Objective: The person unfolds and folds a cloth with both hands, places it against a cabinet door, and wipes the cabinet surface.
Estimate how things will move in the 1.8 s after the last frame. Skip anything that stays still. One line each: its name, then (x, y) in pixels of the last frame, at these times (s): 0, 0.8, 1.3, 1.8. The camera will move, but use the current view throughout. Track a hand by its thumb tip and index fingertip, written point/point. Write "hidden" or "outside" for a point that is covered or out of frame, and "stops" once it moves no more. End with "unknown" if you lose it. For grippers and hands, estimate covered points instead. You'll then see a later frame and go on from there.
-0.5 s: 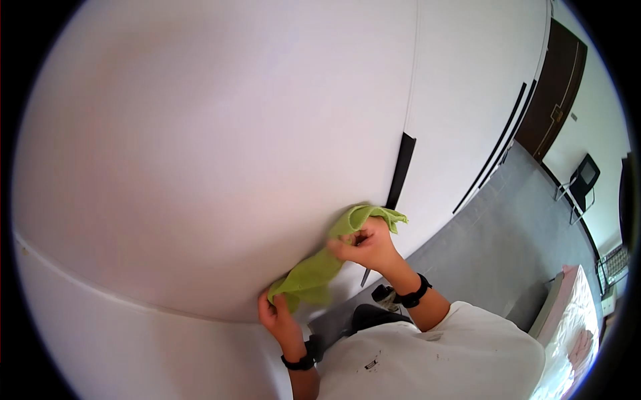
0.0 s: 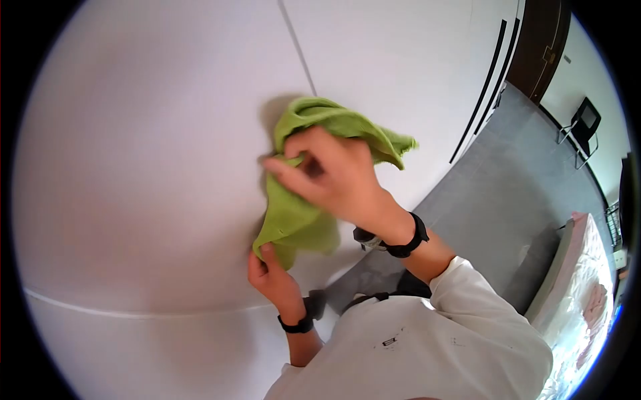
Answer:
green cloth: (306, 190) (417, 150) (462, 132) (496, 99)
left hand: (267, 244)/(273, 238) (392, 181)/(390, 184) (460, 163)/(451, 157) (504, 147)/(499, 135)
right hand: (279, 170)/(303, 163) (410, 117)/(423, 116) (455, 97)/(457, 92) (484, 62)/(487, 54)

